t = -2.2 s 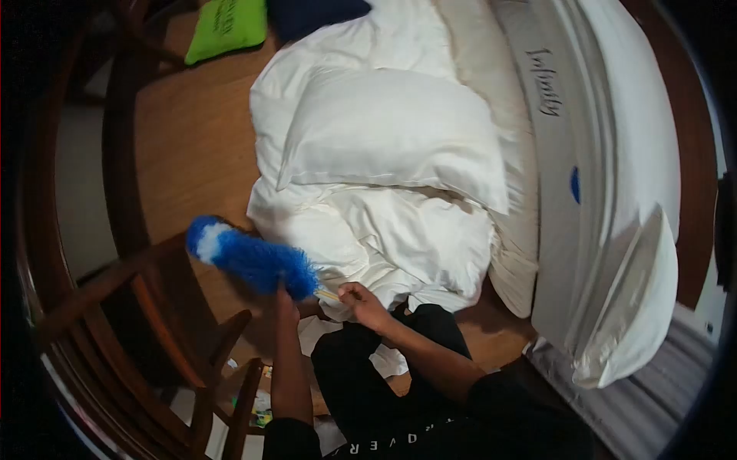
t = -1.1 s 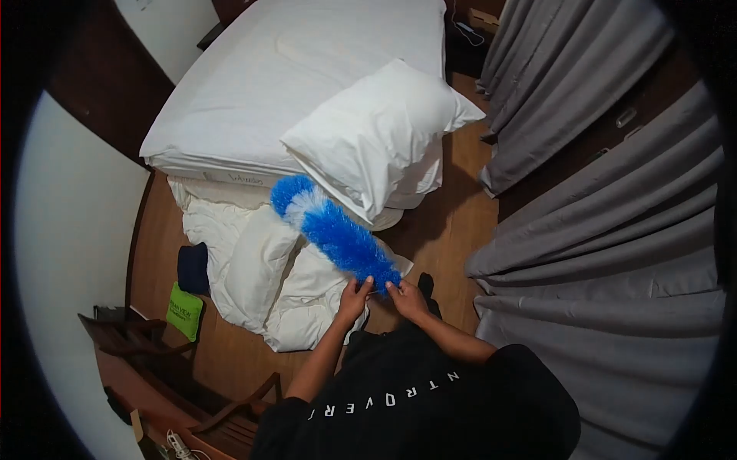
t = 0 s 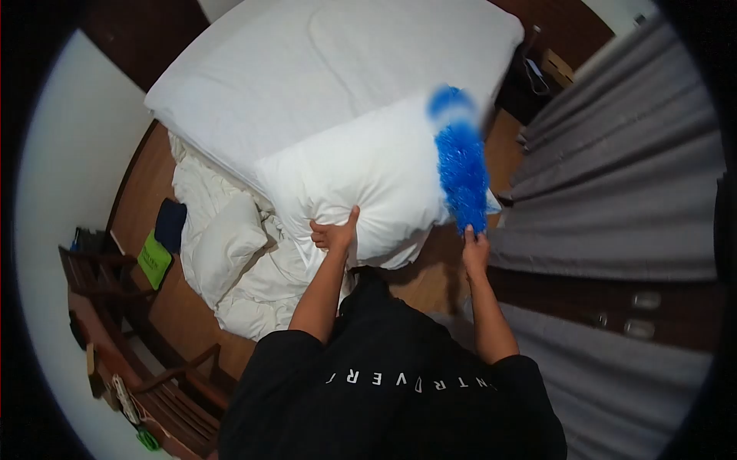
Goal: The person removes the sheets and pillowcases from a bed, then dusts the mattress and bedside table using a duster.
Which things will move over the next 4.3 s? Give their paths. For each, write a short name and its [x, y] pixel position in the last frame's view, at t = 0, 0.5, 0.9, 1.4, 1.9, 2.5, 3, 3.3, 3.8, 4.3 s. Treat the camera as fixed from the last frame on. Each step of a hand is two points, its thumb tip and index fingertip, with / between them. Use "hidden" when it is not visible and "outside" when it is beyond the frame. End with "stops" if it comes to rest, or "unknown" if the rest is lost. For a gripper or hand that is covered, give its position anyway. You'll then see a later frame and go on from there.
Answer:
blue feather duster: [462, 167] [437, 108] [391, 139] [390, 121] [266, 262] [335, 203] [473, 182] [423, 154] [481, 118] [488, 141]
white pillow: [371, 178] [361, 195] [344, 217] [336, 251] [336, 329] [396, 304] stops
left hand: [357, 211]/[309, 225] [329, 251]/[319, 259] [364, 287]/[358, 290] [349, 307]/[342, 307] [356, 400]/[357, 401] [343, 300]/[339, 294] [407, 261]/[398, 248] [408, 258]/[399, 248] [446, 197]/[434, 195] [444, 163]/[432, 174]
right hand: [469, 225]/[469, 231] [459, 169]/[456, 177] [424, 186]/[435, 177] [395, 191]/[398, 191] [333, 296]/[329, 284] [392, 239]/[396, 239] [492, 229]/[492, 229] [462, 201]/[463, 202] [504, 162]/[501, 166] [521, 173]/[521, 178]

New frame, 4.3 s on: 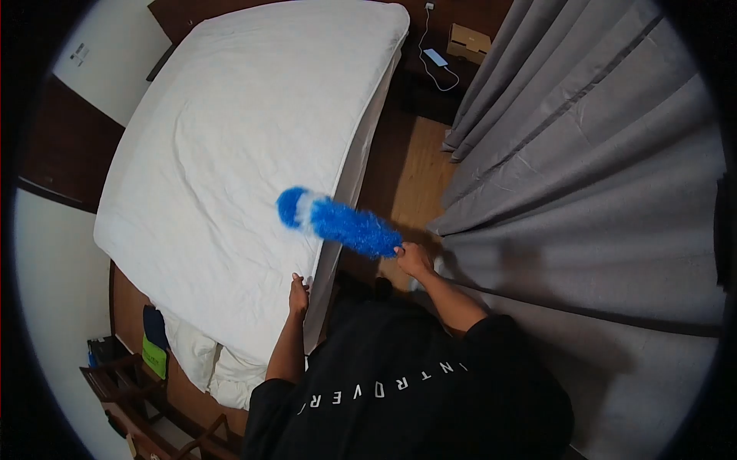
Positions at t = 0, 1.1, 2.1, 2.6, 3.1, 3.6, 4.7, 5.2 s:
blue feather duster: [343, 225] [280, 209] [310, 159] [282, 92] [319, 191] [306, 237] [283, 283] [246, 219]
left hand: [295, 275]/[300, 276] [289, 280]/[299, 296] [332, 212]/[321, 206] [340, 216]/[339, 211] [346, 253]/[339, 256] [333, 251]/[327, 257] [354, 258]/[354, 263] [338, 262]/[337, 268]
right hand: [397, 249]/[402, 251] [331, 218]/[340, 222] [364, 175]/[370, 183] [334, 120]/[337, 136] [378, 181]/[390, 190] [357, 216]/[367, 217] [305, 213]/[317, 206] [309, 226]/[315, 226]

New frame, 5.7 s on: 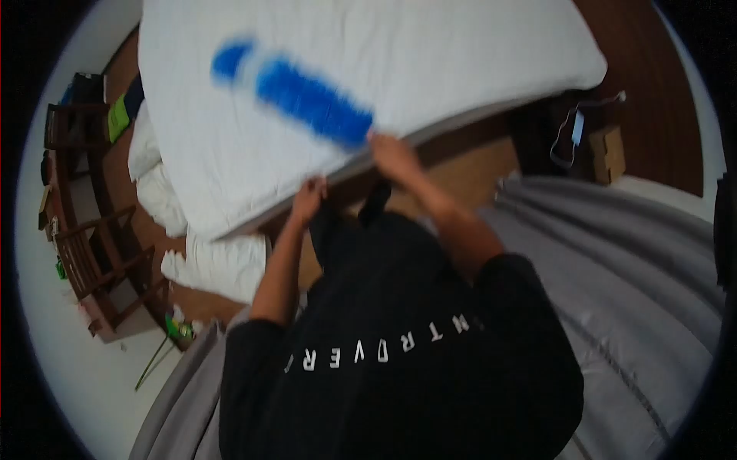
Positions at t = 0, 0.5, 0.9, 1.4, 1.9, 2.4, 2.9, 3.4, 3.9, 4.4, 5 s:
blue feather duster: [302, 97] [438, 106] [400, 81] [494, 90] [482, 103] [391, 138] [527, 70] [594, 30] [502, 101] [559, 40] [544, 17]
left hand: [321, 181]/[320, 186] [322, 170]/[321, 170] [349, 164]/[345, 166] [356, 159]/[350, 160] [377, 158]/[371, 157] [403, 149]/[390, 150] [435, 91]/[425, 100] [459, 77]/[450, 84] [502, 108]/[496, 113] [509, 114]/[503, 120] [491, 112]/[485, 120]
right hand: [368, 136]/[372, 142] [461, 169]/[456, 179] [437, 158]/[437, 159] [476, 166]/[467, 168] [481, 174]/[470, 181] [458, 172]/[460, 178] [506, 120]/[497, 126] [590, 81]/[578, 83] [553, 124]/[552, 133] [555, 90]/[549, 96] [579, 76]/[572, 82]

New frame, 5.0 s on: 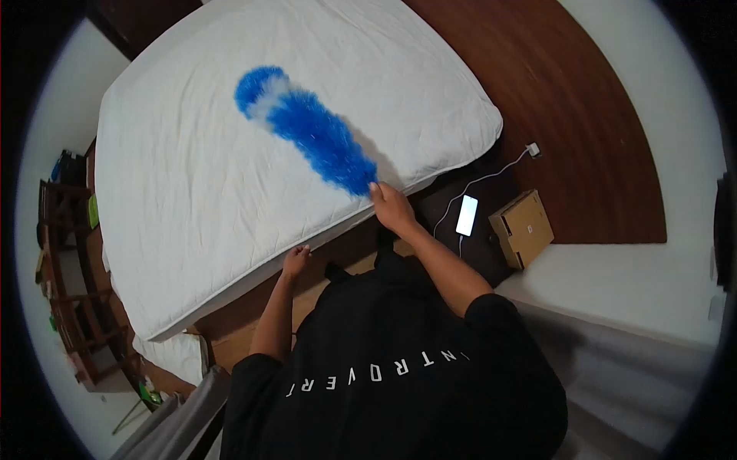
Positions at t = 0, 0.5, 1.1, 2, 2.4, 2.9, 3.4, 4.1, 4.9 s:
blue feather duster: [311, 132] [351, 120] [326, 63] [337, 139] [484, 140] [361, 175] [382, 126] [356, 106] [269, 174]
left hand: [309, 246]/[309, 253] [323, 225]/[320, 229] [340, 217]/[336, 221] [340, 202]/[346, 214] [338, 213]/[342, 223] [347, 220]/[349, 235] [350, 252]/[350, 254] [312, 292]/[337, 281] [264, 307]/[258, 286]
right hand: [372, 186]/[376, 194] [425, 174]/[425, 174] [400, 137]/[405, 146] [402, 186]/[405, 193] [472, 185]/[463, 190] [423, 188]/[426, 190] [406, 176]/[406, 180] [381, 144]/[377, 156] [329, 192]/[332, 203]

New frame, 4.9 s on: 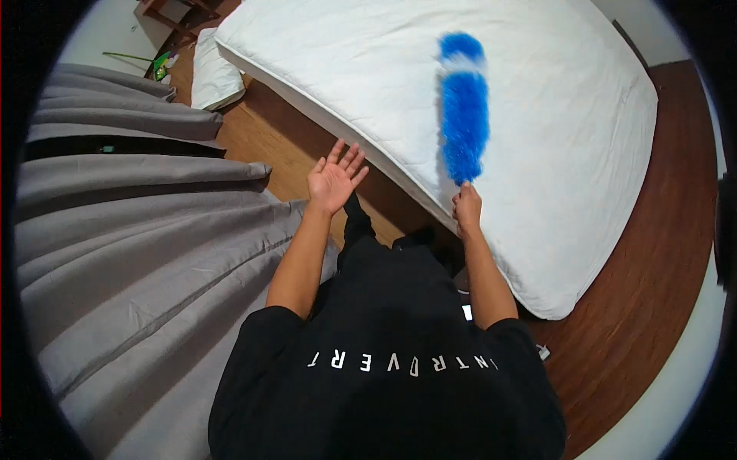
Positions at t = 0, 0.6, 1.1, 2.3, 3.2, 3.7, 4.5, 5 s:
blue feather duster: [463, 113] [289, 107] [234, 165] [301, 8] [264, 63] [308, 17] [237, 38] outside
left hand: [323, 155]/[344, 140] [259, 160]/[276, 150] [212, 156]/[227, 147] [228, 85]/[241, 88] [236, 81]/[246, 85] [223, 76]/[234, 81] [177, 84]/[187, 86] [167, 91]/[176, 93]
right hand: [466, 182]/[454, 187] [354, 155]/[361, 162] [295, 172]/[302, 161] [318, 28]/[325, 29] [298, 61]/[307, 63] [306, 40]/[314, 45] [250, 47]/[257, 50] outside

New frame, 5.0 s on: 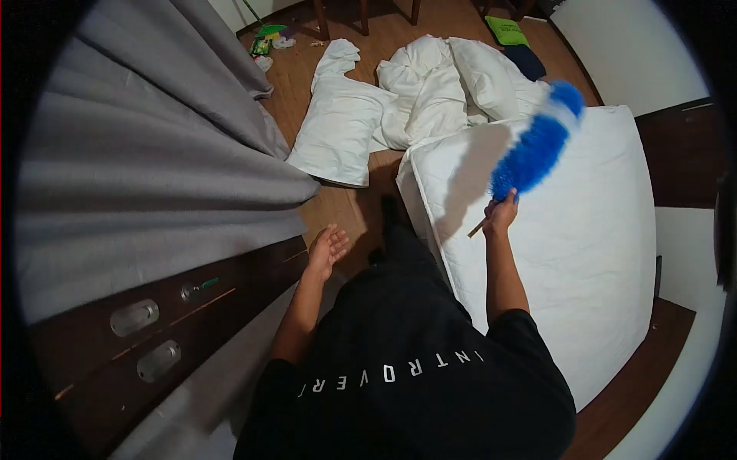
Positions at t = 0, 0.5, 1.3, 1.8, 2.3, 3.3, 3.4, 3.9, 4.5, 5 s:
blue feather duster: [537, 147] [409, 138] [431, 46] [584, 176] [408, 80] [531, 109] [576, 152] [419, 84] [548, 145] [597, 165]
left hand: [331, 226]/[337, 225] [331, 152]/[334, 159] [437, 54]/[435, 49] [431, 67]/[429, 69] [419, 72]/[417, 76] [413, 61]/[409, 67] [403, 60]/[399, 66] [406, 63]/[403, 69] [357, 58]/[353, 66] [405, 52]/[399, 58]
right hand: [508, 187]/[499, 190] [430, 171]/[437, 174] [428, 103]/[426, 116] [523, 182]/[513, 174] [415, 123]/[412, 134] [495, 145]/[483, 146] [516, 160]/[500, 154] [419, 122]/[408, 137] [499, 161]/[483, 156] [553, 167]/[543, 159]

